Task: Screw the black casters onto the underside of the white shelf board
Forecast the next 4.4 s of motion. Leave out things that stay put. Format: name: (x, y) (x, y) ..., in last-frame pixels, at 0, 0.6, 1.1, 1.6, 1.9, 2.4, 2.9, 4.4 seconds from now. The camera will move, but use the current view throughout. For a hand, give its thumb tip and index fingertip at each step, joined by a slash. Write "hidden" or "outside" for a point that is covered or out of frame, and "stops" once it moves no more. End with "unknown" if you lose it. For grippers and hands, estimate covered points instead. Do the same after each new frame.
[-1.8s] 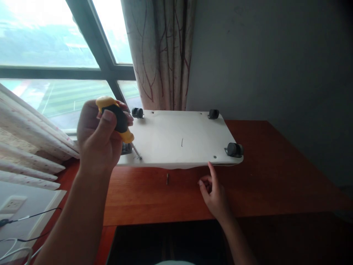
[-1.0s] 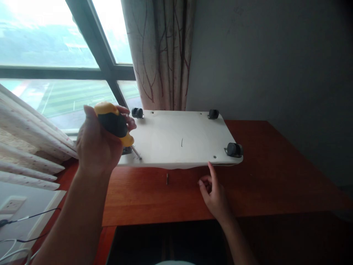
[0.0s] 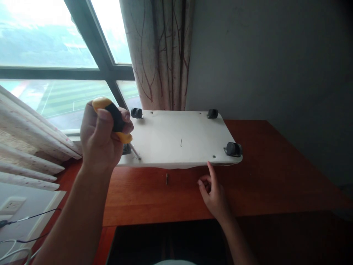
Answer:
left hand: (94, 101)/(111, 106) (91, 102)/(106, 108) (76, 97)/(116, 109) (96, 103)/(121, 105) (98, 109)/(109, 107) (100, 112)/(118, 108) (95, 111)/(119, 107) (102, 115)/(123, 109)
right hand: (201, 182)/(209, 161) (201, 182)/(207, 162) (202, 182)/(207, 162) (201, 183)/(207, 163) (202, 182)/(207, 163) (201, 183)/(207, 163) (202, 182)/(207, 162) (199, 184)/(203, 166)

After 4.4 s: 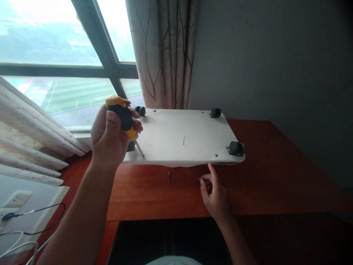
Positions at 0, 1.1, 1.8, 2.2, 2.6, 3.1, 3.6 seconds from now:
yellow and black screwdriver: (127, 125) (131, 92) (137, 83) (139, 83) (141, 79) (143, 81) (143, 80)
metal screw: (169, 177) (161, 127) (155, 111) (151, 110) (154, 109) stops
left hand: (108, 111)/(129, 105) (131, 74)/(124, 73) (137, 67)/(128, 67) (140, 69)/(130, 67) (141, 60)/(130, 62) (141, 66)/(133, 65) (143, 66)/(135, 65)
right hand: (201, 182)/(205, 165) (163, 133)/(159, 126) (157, 110)/(155, 106) (162, 113)/(158, 107) (191, 167)/(185, 162) (198, 180)/(194, 171) (199, 177)/(195, 169)

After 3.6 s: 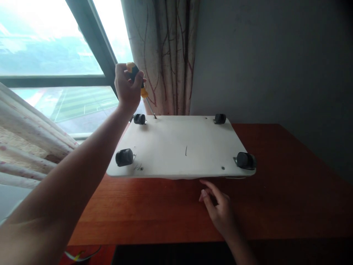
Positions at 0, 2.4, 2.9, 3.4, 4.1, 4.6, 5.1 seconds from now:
right hand: (204, 193)/(200, 182) (205, 191)/(200, 181) (206, 191)/(200, 181) (205, 191)/(200, 182) (206, 192)/(201, 182) (215, 190)/(213, 176) (208, 188)/(210, 170)

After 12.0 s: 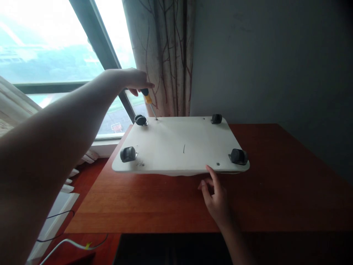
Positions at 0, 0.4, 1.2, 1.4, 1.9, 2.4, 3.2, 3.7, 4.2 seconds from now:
left hand: (153, 89)/(145, 89) (155, 93)/(153, 87) (154, 87)/(146, 88) (153, 88)/(142, 91) (156, 89)/(144, 91) (155, 87)/(143, 91) (152, 88)/(145, 89) (152, 88)/(141, 92) (149, 87)/(149, 79)

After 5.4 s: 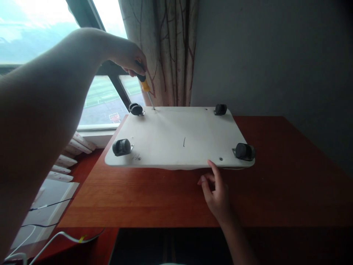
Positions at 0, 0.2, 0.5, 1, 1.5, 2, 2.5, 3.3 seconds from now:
yellow and black screwdriver: (143, 81) (144, 81) (135, 63) (167, 132) (204, 209) (269, 193) (246, 177) (248, 186)
left hand: (141, 74)/(139, 71) (141, 75)/(140, 71) (130, 56)/(121, 50) (153, 144)/(149, 130) (183, 219)/(192, 201) (133, 184)/(138, 177) (129, 182)/(133, 174) (116, 152)/(120, 139)
right hand: (204, 179)/(207, 161) (203, 179)/(207, 161) (204, 179)/(207, 160) (205, 183)/(205, 166) (205, 201)/(198, 191) (264, 184)/(261, 179) (246, 176)/(248, 167) (248, 149)/(244, 136)

